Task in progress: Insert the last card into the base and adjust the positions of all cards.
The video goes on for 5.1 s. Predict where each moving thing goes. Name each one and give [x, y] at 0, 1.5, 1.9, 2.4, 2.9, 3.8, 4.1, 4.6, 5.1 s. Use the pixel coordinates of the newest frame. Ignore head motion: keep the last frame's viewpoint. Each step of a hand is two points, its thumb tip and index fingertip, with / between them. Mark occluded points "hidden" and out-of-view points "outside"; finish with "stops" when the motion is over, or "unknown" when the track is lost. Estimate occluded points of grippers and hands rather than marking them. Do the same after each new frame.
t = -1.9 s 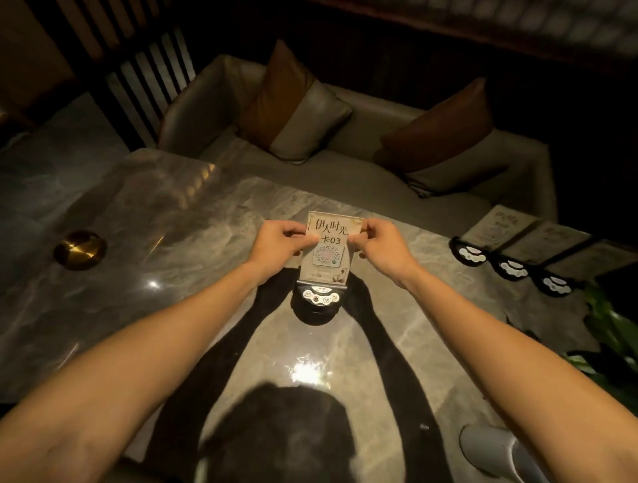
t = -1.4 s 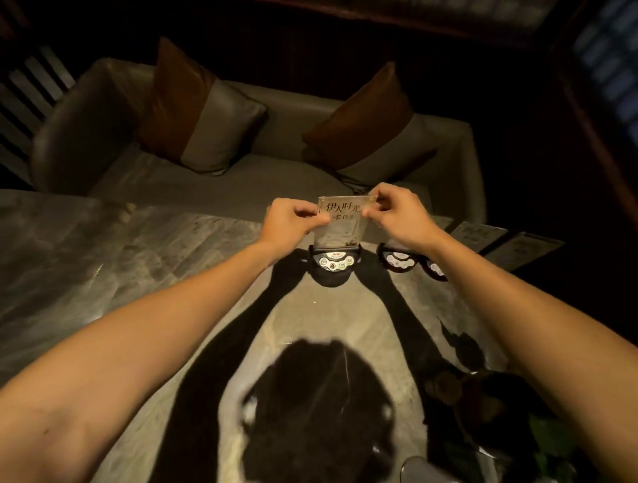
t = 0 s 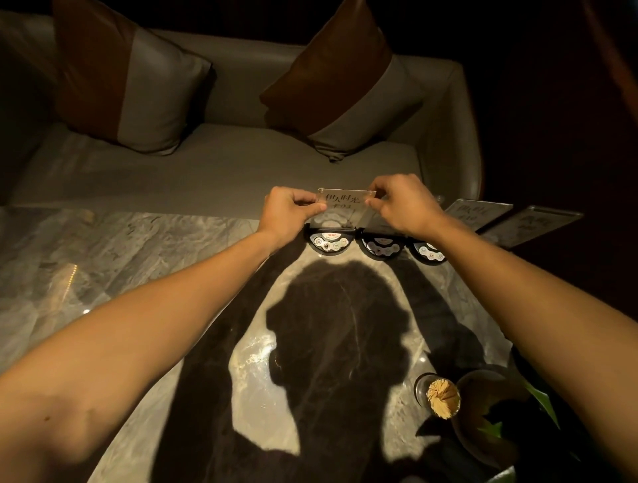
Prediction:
left hand: [324, 208]/[325, 202] [362, 196]/[367, 186] [363, 197]/[368, 186] [392, 204]/[397, 193] [393, 199]/[400, 191] [391, 196]/[395, 188] [401, 197]/[397, 193] [400, 196]/[395, 191] [403, 198]/[398, 196]
right hand: [366, 199]/[368, 200] [486, 207]/[472, 202] [489, 208]/[474, 198] [489, 206]/[474, 197] [489, 203]/[474, 198] [491, 205]/[474, 196] [487, 204]/[471, 199] stops

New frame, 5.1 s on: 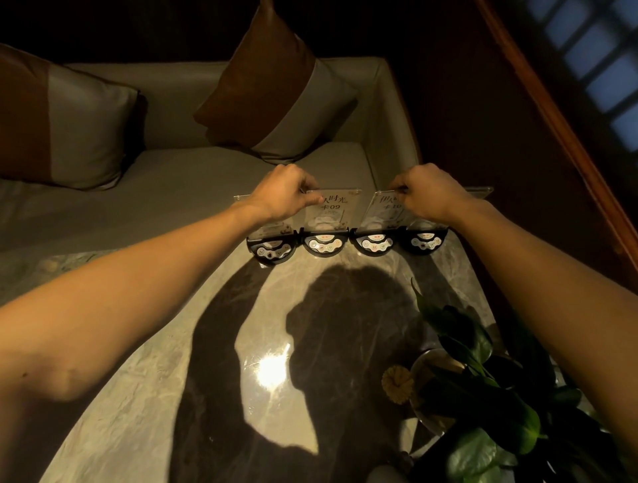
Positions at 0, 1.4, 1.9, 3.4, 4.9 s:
left hand: [324, 199]/[321, 198] [263, 208]/[272, 202] [262, 210]/[272, 203] [313, 201]/[314, 196] [335, 200]/[336, 191]
right hand: [401, 195]/[390, 189] [355, 195]/[344, 182] [353, 197]/[343, 192] [353, 201]/[345, 196] [405, 206]/[396, 208]

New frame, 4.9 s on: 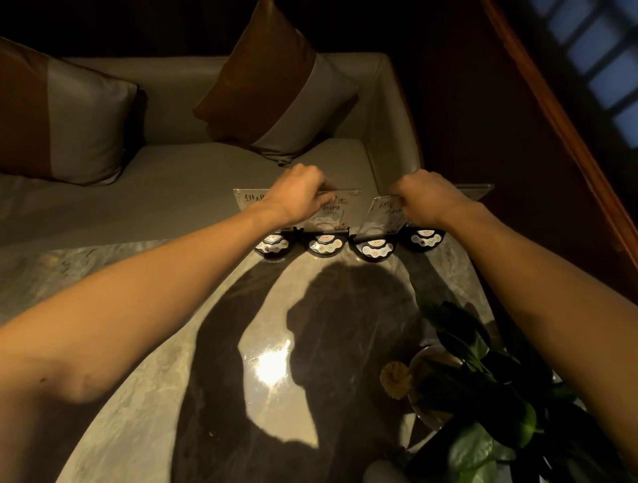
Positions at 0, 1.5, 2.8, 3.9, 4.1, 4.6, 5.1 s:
table card 10 with black base: [382, 227] [393, 219] stops
table card with black base: [434, 226] [478, 213] [482, 217] stops
left hand: [334, 195]/[336, 186] [392, 197]/[391, 194] [393, 201]/[394, 193] stops
right hand: [405, 202]/[396, 204] [466, 199]/[454, 193] [465, 203]/[452, 196] [466, 204]/[449, 190] [469, 202]/[450, 188] [463, 202]/[448, 193] [462, 206]/[446, 194]

